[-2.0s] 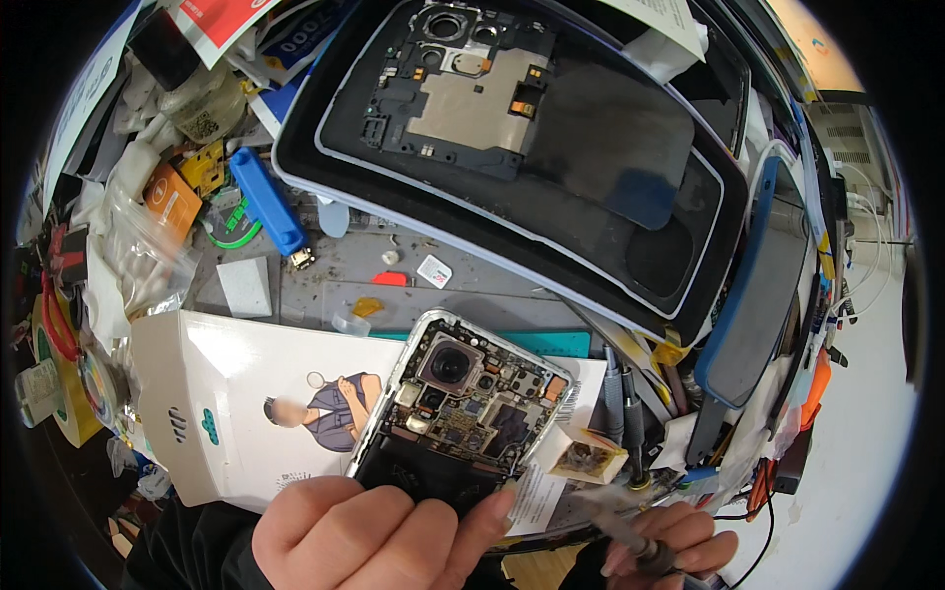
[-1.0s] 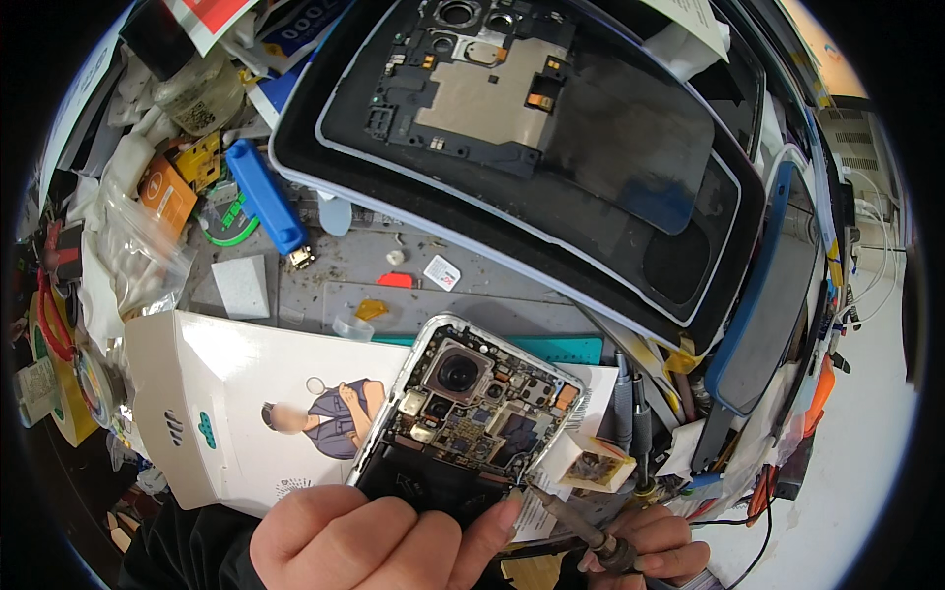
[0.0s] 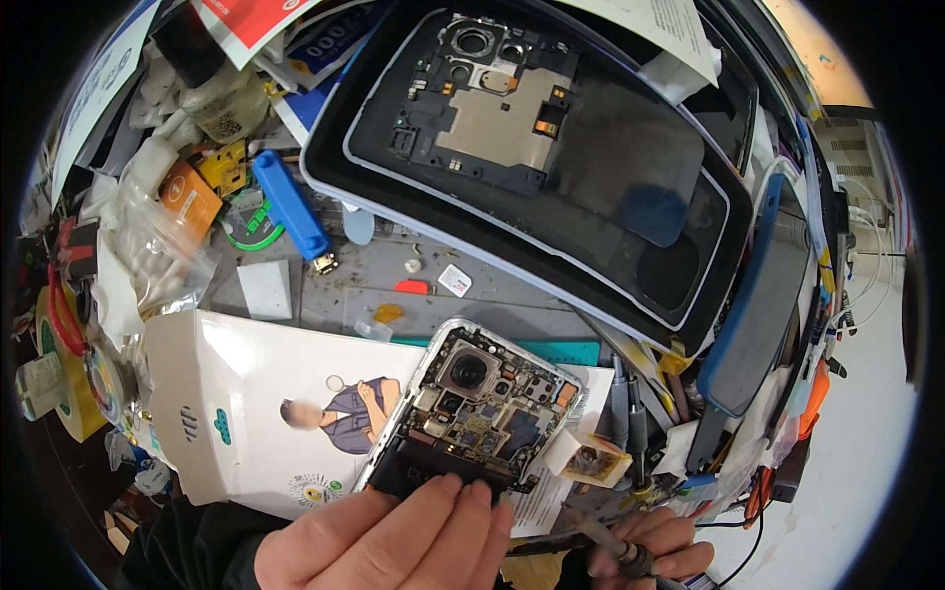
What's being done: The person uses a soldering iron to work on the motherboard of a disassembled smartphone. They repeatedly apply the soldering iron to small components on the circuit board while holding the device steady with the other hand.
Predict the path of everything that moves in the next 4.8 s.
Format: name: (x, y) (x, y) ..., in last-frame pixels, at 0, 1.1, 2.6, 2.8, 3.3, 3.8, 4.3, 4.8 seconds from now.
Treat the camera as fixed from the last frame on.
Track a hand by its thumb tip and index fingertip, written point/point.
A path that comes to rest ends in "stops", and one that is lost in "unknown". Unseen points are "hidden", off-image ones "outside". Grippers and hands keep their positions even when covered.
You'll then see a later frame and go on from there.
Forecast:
soldering iron: (632, 558) (617, 550) (615, 553) (615, 553) (611, 550) (616, 553) (627, 552) (641, 555)
left hand: (452, 553)/(489, 515) (454, 531)/(500, 501) (459, 528)/(504, 503) (461, 531)/(505, 502) (458, 529)/(502, 505) (461, 521)/(511, 497) (453, 524)/(503, 498) (452, 553)/(455, 501)
right hand: outside/(657, 560) (603, 586)/(651, 546) (606, 588)/(643, 563) (606, 588)/(643, 564) (603, 587)/(640, 563) (606, 587)/(641, 563) outside/(656, 560) outside/(672, 554)

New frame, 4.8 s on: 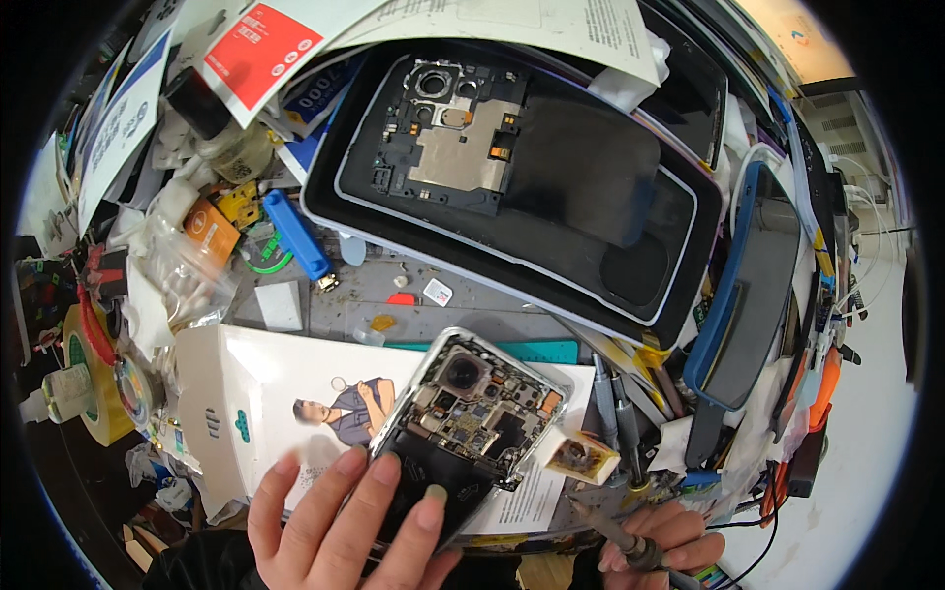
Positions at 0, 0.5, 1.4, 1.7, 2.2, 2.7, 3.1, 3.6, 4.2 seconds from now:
opened smartphone with exposed motherboard: (446, 448) (404, 428) (414, 428) (415, 426) (412, 430) (415, 431) stops
soldering iron: (641, 552) (643, 556) (643, 545) (635, 541) (652, 548) (594, 564) stops
left hand: (451, 545)/(446, 488) (406, 548)/(433, 527) (422, 509)/(450, 504) (422, 507)/(455, 506) (414, 523)/(448, 502) (419, 521)/(446, 505) (422, 521)/(448, 505) unknown
right hand: (644, 588)/(673, 551) outside/(669, 553) (652, 586)/(673, 557) (641, 580)/(662, 552) (654, 589)/(674, 550) outside/(623, 571) outside/(620, 566) stops

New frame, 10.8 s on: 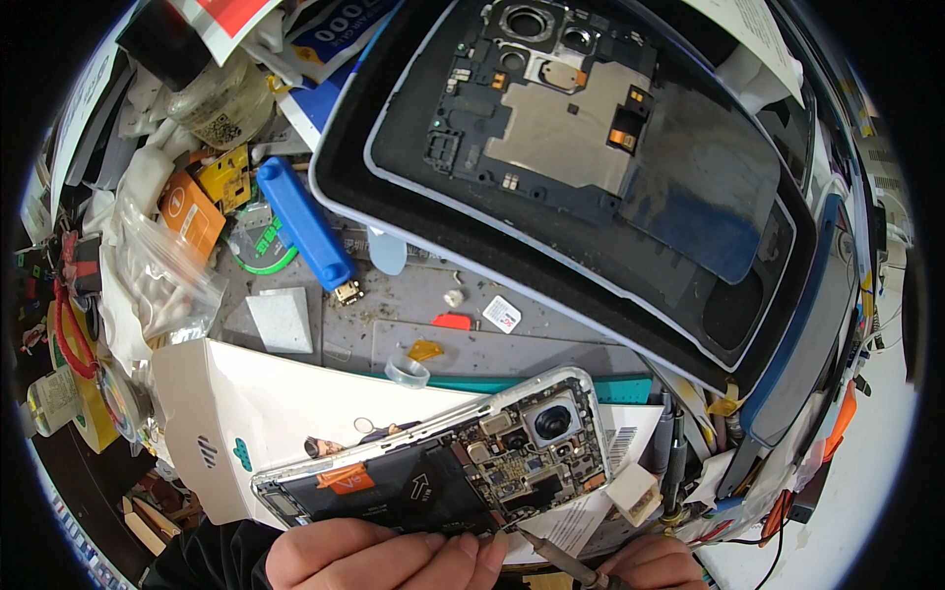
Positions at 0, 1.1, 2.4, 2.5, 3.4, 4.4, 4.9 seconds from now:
opened smartphone with exposed motherboard: (443, 469) (444, 469) (443, 469) (443, 469) (444, 468) (423, 454) (423, 454)
soldering iron: (601, 581) (601, 582) (601, 582) (601, 582) (615, 582) (645, 573) (620, 520)
left hand: (454, 555)/(493, 549) (453, 553)/(493, 548) (459, 549)/(491, 550) (460, 550)/(491, 550) (459, 550)/(492, 552) outside (458, 581)/(462, 577)
right hand: outside outside outside outside outside (668, 589)/(664, 581) (640, 557)/(639, 546)

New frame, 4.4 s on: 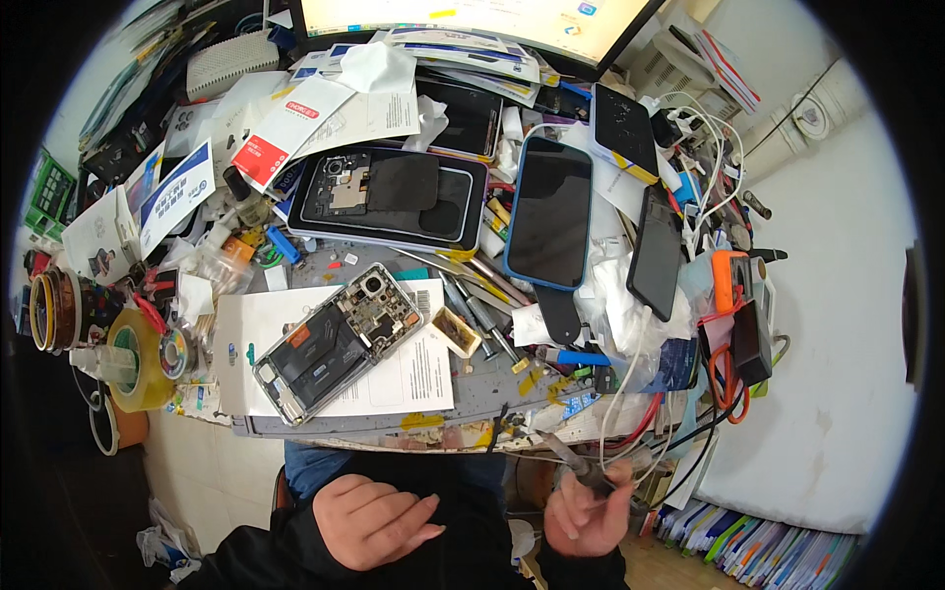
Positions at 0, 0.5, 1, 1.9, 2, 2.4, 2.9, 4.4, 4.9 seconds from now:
soldering iron: (588, 472) (548, 442) (560, 457) (563, 459) (552, 449) (562, 447) (534, 456) (553, 456) (535, 457)
left hand: (435, 521)/(431, 503) (423, 530)/(419, 515) (417, 519)/(417, 511) (431, 427)/(433, 406) (431, 425)/(434, 404) (418, 431)/(429, 404) (421, 429)/(429, 400) (431, 418)/(436, 404) (432, 417)/(436, 405)
right hand: (630, 485)/(613, 473) (594, 477)/(582, 461) (601, 477)/(590, 468) (586, 476)/(577, 461) (591, 477)/(581, 460) (607, 462)/(588, 453) (569, 487)/(563, 461) (554, 494)/(570, 470) (560, 488)/(566, 459)

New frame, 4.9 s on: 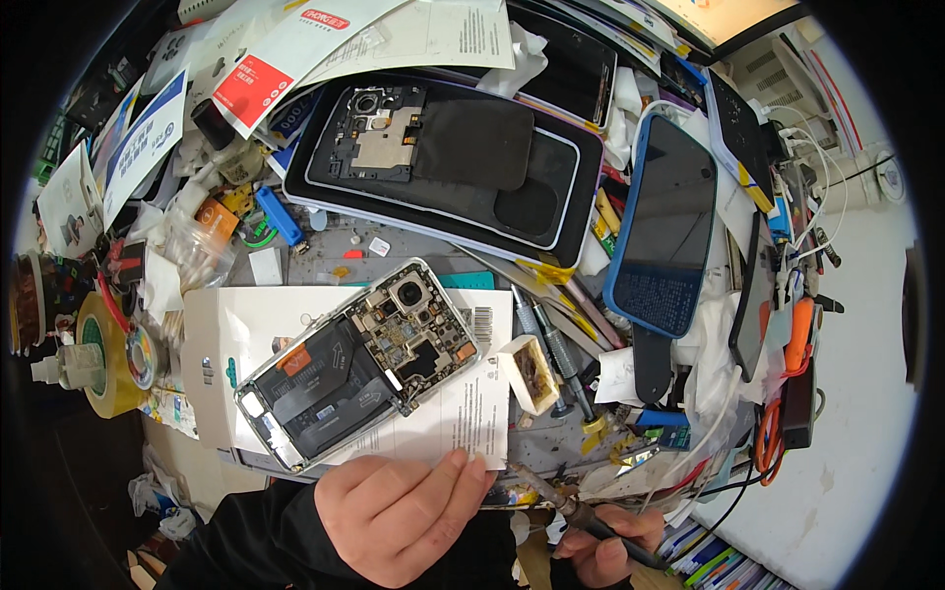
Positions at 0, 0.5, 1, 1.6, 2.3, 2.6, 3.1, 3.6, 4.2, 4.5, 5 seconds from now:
soldering iron: (579, 513) (578, 509) (583, 514) (588, 523) (582, 531) (571, 527) (611, 528) (638, 413) (637, 380) (606, 383) (663, 508)
small white box of rosin flux: (530, 373) (530, 373) (530, 373) (530, 373) (530, 373) (530, 373) (530, 373) (530, 373) (529, 396) (508, 388) (502, 383)
left hand: (472, 470)/(484, 468) (470, 470)/(484, 468) (469, 470)/(482, 467) (470, 470)/(484, 465) (469, 470)/(483, 466) (470, 469)/(483, 466) (469, 482)/(487, 476) (449, 519)/(464, 504) (369, 463)/(390, 431) (369, 458)/(395, 422) (369, 456)/(397, 418)
right hand: (598, 550)/(612, 522) (606, 536)/(594, 515) (604, 546)/(614, 520) (596, 556)/(608, 540) (588, 570)/(591, 569) (570, 573)/(578, 572) (619, 564)/(618, 564) (568, 485)/(589, 452) (540, 445)/(579, 442) (525, 444)/(544, 439) (668, 566)/(619, 535)

